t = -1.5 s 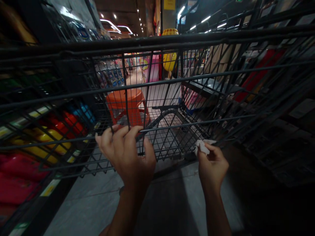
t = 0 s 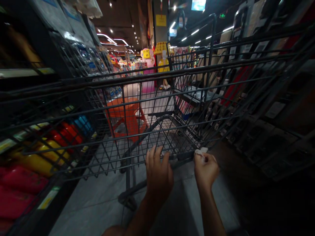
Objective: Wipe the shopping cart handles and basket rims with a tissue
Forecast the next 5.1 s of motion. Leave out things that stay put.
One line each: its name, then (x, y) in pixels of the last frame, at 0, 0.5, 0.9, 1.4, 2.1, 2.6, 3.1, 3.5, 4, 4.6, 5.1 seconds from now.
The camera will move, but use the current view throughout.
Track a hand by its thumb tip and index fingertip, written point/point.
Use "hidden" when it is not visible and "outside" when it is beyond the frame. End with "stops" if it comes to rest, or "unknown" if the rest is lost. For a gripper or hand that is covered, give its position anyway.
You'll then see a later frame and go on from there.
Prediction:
crumpled white tissue: (201, 153) (185, 153) (199, 152) (192, 122) (189, 137) (172, 134) (190, 115) (172, 88) (158, 85) (244, 78) (145, 97)
left hand: (166, 164)/(168, 154) (167, 164)/(170, 156) (165, 163)/(166, 153) (167, 162)/(168, 149) (164, 163)/(168, 151) (148, 156)/(142, 146) (143, 154)/(138, 142) (143, 152)/(138, 142) (142, 153)/(139, 142) (141, 153)/(138, 144) (144, 154)/(140, 144)
right hand: (199, 153)/(198, 155) (184, 151)/(182, 152) (196, 153)/(195, 154) (193, 126)/(197, 119) (188, 139)/(185, 135) (171, 137)/(166, 132) (188, 116)/(188, 110) (170, 97)/(168, 88) (161, 96)/(151, 95) (243, 82)/(245, 75) (149, 106)/(140, 99)

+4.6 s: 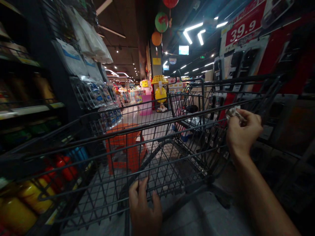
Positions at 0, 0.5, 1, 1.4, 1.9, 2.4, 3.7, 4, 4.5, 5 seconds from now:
crumpled white tissue: (234, 113) (160, 137) (125, 147) (197, 124) (230, 119) (190, 156) (197, 132) (183, 164) (176, 133) (164, 171)
left hand: (150, 189)/(147, 178) (153, 190)/(148, 178) (158, 190)/(148, 179) (151, 191)/(148, 178) (151, 191)/(147, 179) (151, 191)/(148, 178) (151, 193)/(148, 179) (152, 195)/(148, 179) (141, 168)/(135, 151) (142, 169)/(142, 162)
right hand: (234, 117)/(234, 111) (164, 145)/(157, 140) (135, 149)/(128, 148) (200, 131)/(198, 129) (231, 125)/(232, 117) (193, 160)/(186, 156) (199, 139)/(194, 131) (185, 169)/(176, 166) (181, 142)/(171, 134) (168, 175)/(159, 174)

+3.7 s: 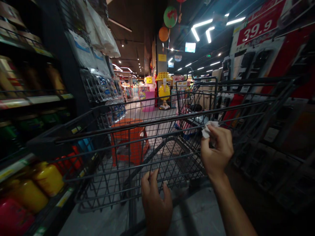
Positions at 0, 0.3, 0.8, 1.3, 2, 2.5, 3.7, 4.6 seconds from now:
crumpled white tissue: (209, 128) (192, 158) (190, 128) (175, 162) (168, 156) (170, 133) (148, 149) (139, 152)
left hand: (160, 183)/(157, 170) (161, 184)/(157, 170) (154, 158)/(150, 142) (154, 160)/(153, 154) (153, 161)/(153, 160) (144, 171)/(148, 162) (124, 159)/(119, 142) (120, 164)/(117, 146)
right hand: (210, 135)/(206, 127) (193, 163)/(186, 159) (194, 136)/(186, 128) (178, 167)/(170, 165) (171, 163)/(162, 161) (173, 144)/(163, 137) (148, 155)/(139, 153) (138, 159)/(130, 159)

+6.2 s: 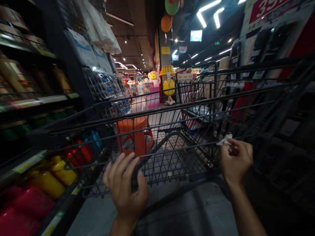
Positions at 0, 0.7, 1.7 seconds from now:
crumpled white tissue: (225, 140) (250, 132) (292, 84)
left hand: (140, 171)/(139, 160) (142, 165)/(144, 157) (141, 166)/(143, 154)
right hand: (228, 146)/(226, 140) (250, 137)/(249, 131) (294, 88)/(285, 85)

